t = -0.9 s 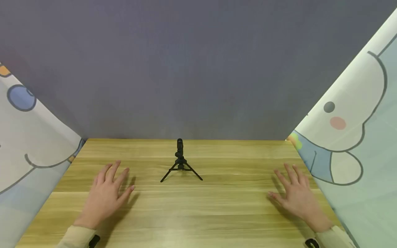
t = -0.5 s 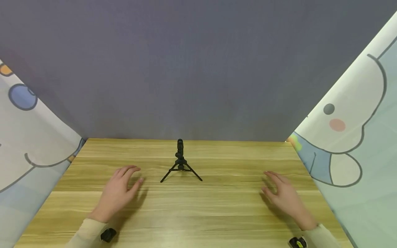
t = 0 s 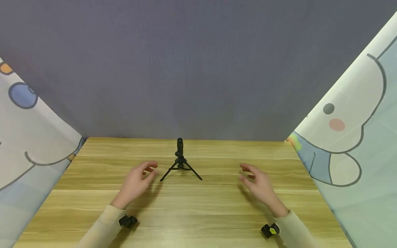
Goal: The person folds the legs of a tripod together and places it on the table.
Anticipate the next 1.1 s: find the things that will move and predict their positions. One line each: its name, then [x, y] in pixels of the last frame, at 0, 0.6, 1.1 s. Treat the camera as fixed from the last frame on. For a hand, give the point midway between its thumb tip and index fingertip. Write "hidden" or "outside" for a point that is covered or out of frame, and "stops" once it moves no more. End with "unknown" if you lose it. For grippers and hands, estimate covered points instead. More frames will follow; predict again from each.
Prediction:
left hand: [154, 170] [168, 168] [172, 169]
right hand: [241, 174] [210, 163] [188, 151]

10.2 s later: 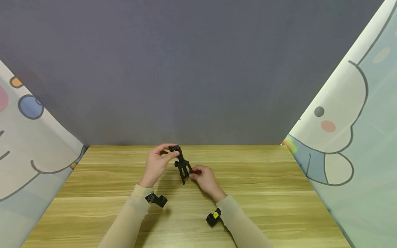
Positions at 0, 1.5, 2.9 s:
small black tripod: [182, 163] [203, 170] [203, 171]
left hand: [176, 150] [181, 173] [153, 171]
right hand: [188, 177] [220, 170] [242, 173]

